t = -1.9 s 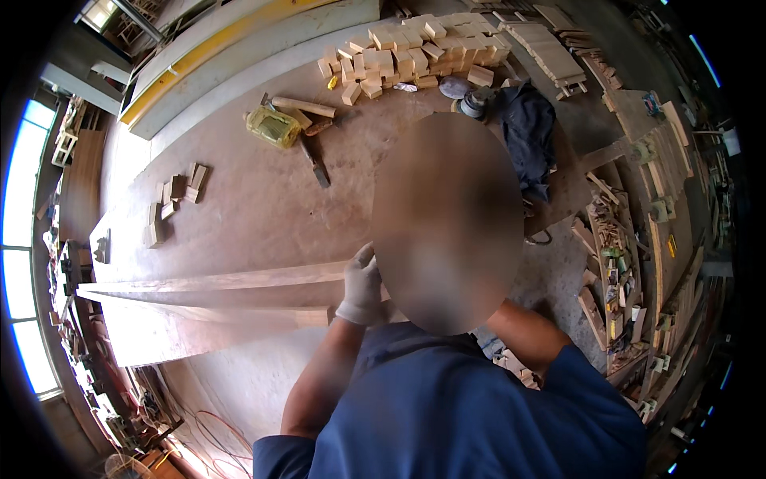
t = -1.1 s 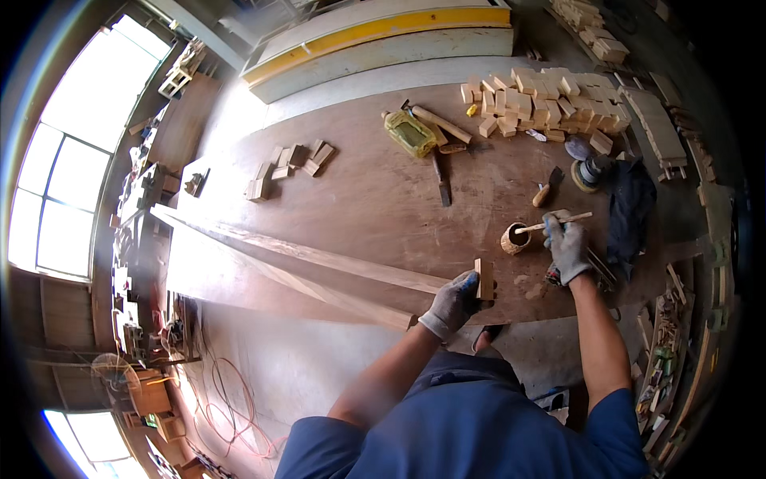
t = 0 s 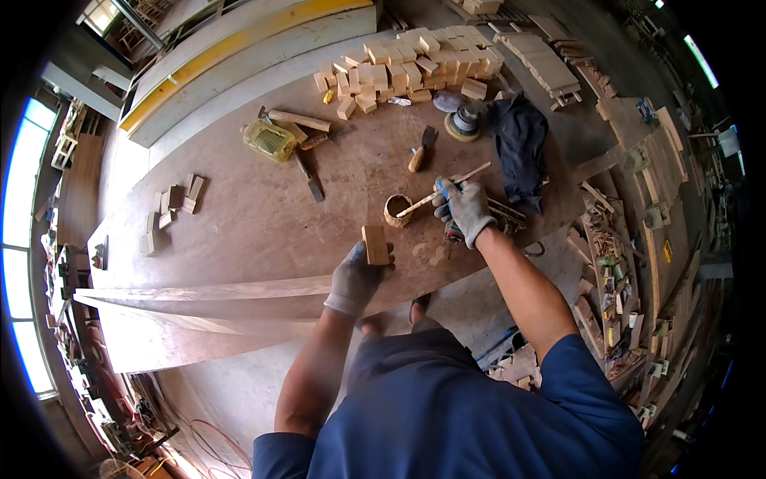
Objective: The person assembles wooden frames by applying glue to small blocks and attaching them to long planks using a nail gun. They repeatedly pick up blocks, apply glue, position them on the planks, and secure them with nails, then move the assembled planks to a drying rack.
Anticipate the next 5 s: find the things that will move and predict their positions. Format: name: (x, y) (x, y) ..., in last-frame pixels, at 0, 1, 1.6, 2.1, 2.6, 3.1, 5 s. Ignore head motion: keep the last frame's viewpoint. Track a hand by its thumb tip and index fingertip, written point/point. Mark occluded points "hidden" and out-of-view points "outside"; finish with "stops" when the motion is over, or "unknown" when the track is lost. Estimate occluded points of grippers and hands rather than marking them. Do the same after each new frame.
small wooden block: (376, 245) (386, 243) (378, 238) (382, 241) (375, 242) (371, 238) (355, 244)
wooden glue stick: (444, 189) (444, 212) (442, 241) (452, 216) (457, 214) (441, 254) (427, 195)
left hand: (372, 252)/(378, 242) (378, 248)/(391, 236) (370, 243)/(384, 233) (386, 251)/(390, 236) (389, 258)/(385, 239) (381, 254)/(379, 234) (334, 248)/(359, 233)
right hand: (442, 176)/(438, 188) (454, 197)/(444, 204) (443, 235)/(434, 236) (455, 209)/(444, 211) (461, 203)/(451, 206) (439, 255)/(436, 247) (420, 195)/(420, 195)

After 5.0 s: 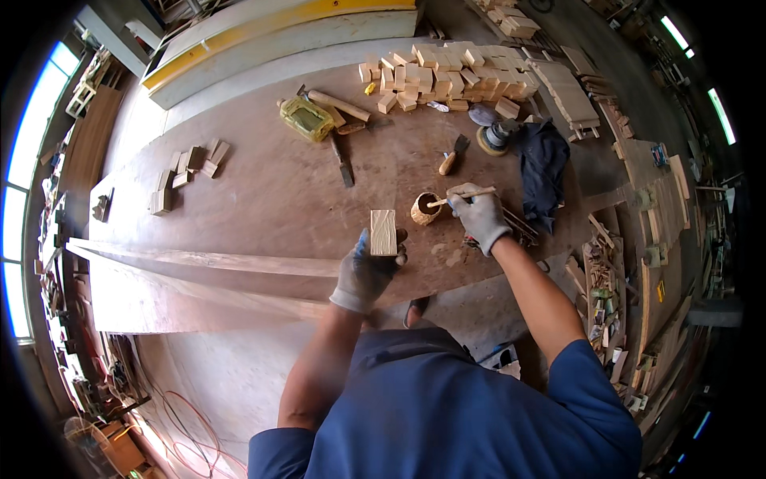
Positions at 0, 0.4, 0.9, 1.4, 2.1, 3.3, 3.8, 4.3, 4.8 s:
small wooden block: (383, 232) (387, 246) (441, 244) (454, 243) (440, 268) (376, 268) (316, 248) (291, 246) (236, 253)
left hand: (364, 233)/(388, 223) (382, 247)/(390, 240) (413, 263)/(409, 247) (414, 271)/(416, 261) (442, 289)/(435, 257) (380, 284)/(368, 247) (325, 276)/(319, 255) (220, 241)/(218, 233) (180, 210)/(159, 205)
right hand: (450, 196)/(449, 196) (406, 258)/(412, 257) (469, 249)/(430, 264) (480, 247)/(440, 259) (451, 296)/(424, 276) (401, 277)/(402, 243) (345, 261)/(346, 230) (315, 267)/(324, 246) (259, 274)/(275, 259)

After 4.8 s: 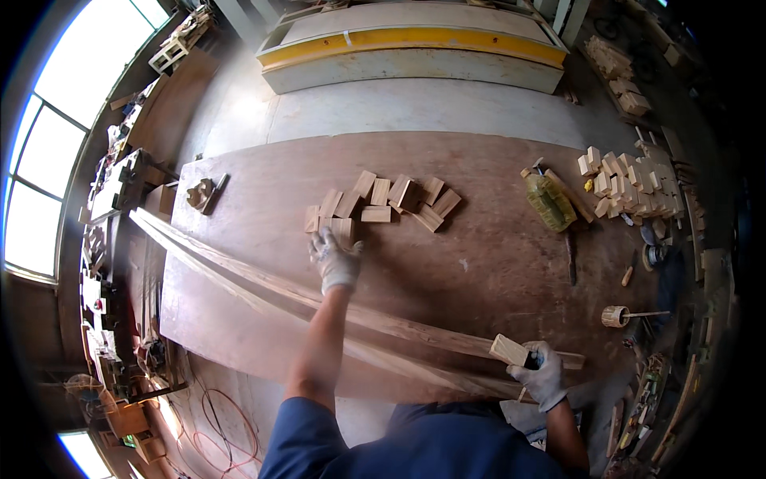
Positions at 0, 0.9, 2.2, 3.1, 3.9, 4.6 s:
small wooden block: (509, 351) (565, 310) (598, 258) stops
small wooden block: hidden hidden (463, 271) (558, 341) (608, 378) (586, 364)
bunch of small wooden blocks: (337, 228) (495, 294) (492, 301) stops
left hand: (355, 246)/(322, 229) (495, 318)/(488, 273) (458, 274)/(459, 270) (556, 356)/(557, 333) (605, 385)/(609, 372) (584, 365)/(584, 356)
right hand: (510, 368)/(523, 353) (557, 320)/(562, 321) (513, 337)/(517, 329) (559, 363)/(570, 356) (599, 394)/(616, 377) (631, 315)/(630, 309)

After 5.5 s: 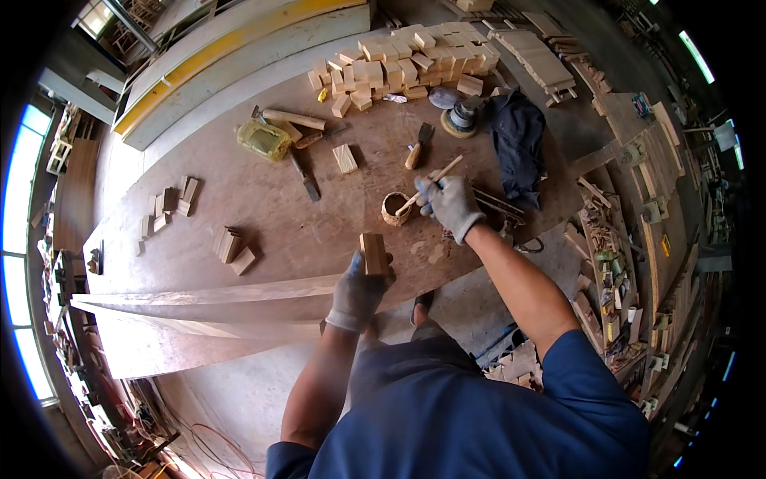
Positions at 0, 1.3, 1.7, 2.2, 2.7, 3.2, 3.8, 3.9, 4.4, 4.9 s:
wooden glue stick: (430, 184) (448, 206) (446, 209) (443, 240) (452, 215) (453, 224) (457, 220) (454, 224) (449, 262) (428, 280)
small wooden block: (373, 254) (387, 237) (384, 235) (379, 231) (377, 236) (375, 237) (371, 235) (369, 234) (363, 232) (364, 228)
left hand: (357, 254)/(379, 248) (366, 234)/(391, 228) (363, 236)/(387, 229) (359, 232)/(380, 225) (392, 254)/(385, 231) (376, 244)/(385, 231) (364, 240)/(380, 228) (370, 242)/(381, 229) (352, 238)/(371, 227) (340, 233)/(365, 223)
right hand: (420, 179)/(419, 190) (460, 190)/(450, 197) (457, 198)/(447, 200) (450, 231)/(439, 233) (465, 204)/(453, 204) (463, 220)/(453, 217) (466, 223)/(455, 219) (463, 229)/(452, 224) (457, 279)/(445, 271) (439, 303)/(423, 294)

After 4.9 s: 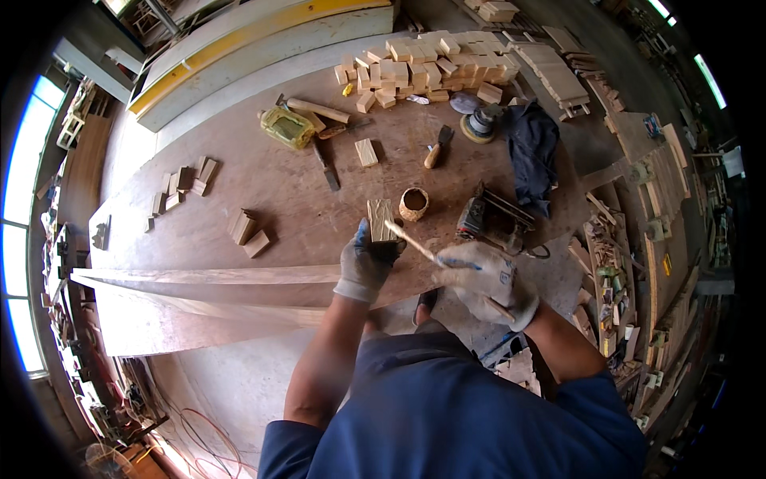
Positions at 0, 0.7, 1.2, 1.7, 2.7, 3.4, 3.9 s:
wooden glue stick: (448, 268) (458, 186) (446, 176) stops
small wooden block: (382, 220) (347, 236) (359, 272) (366, 272) (367, 272) (366, 273) (367, 279)
left hand: (358, 223)/(384, 216) (349, 249)/(351, 239) (350, 282)/(355, 258) (357, 282)/(363, 260) (362, 280)/(367, 261) (359, 280)/(364, 266) (360, 285)/(365, 271)
right hand: (455, 293)/(442, 281) (450, 182)/(449, 183) (428, 264)/(432, 242) (430, 287)/(434, 257) (430, 286)/(434, 257) (493, 245)/(502, 216) (490, 245)/(489, 219)

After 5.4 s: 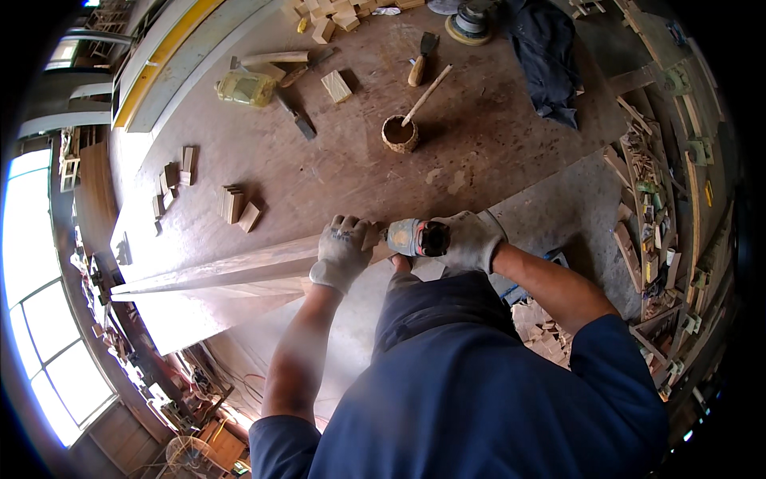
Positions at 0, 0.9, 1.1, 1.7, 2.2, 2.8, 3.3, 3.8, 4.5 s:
small wooden block: (372, 235) (373, 234) (373, 234) (375, 229) (366, 228) (375, 222) (379, 220) (385, 217) (380, 221)
pneumatic nail gun: (425, 237) (425, 235) (426, 234) (430, 208) (332, 196) (314, 207) (308, 219) stops
left hand: (367, 243)/(368, 223) (368, 242)/(368, 225) (367, 243)/(368, 224) (375, 239)/(375, 220) (396, 230)/(389, 215) (403, 223)/(401, 211) (404, 213)/(399, 194) (411, 207)/(407, 192) (409, 213)/(404, 200)
right hand: (426, 251)/(427, 236) (426, 250)/(423, 235) (427, 252)/(423, 234) (432, 236)/(431, 224) (345, 225)/(342, 212) (325, 230)/(333, 212) (315, 233)/(332, 211) (314, 229)/(325, 211) (314, 232)/(326, 215)

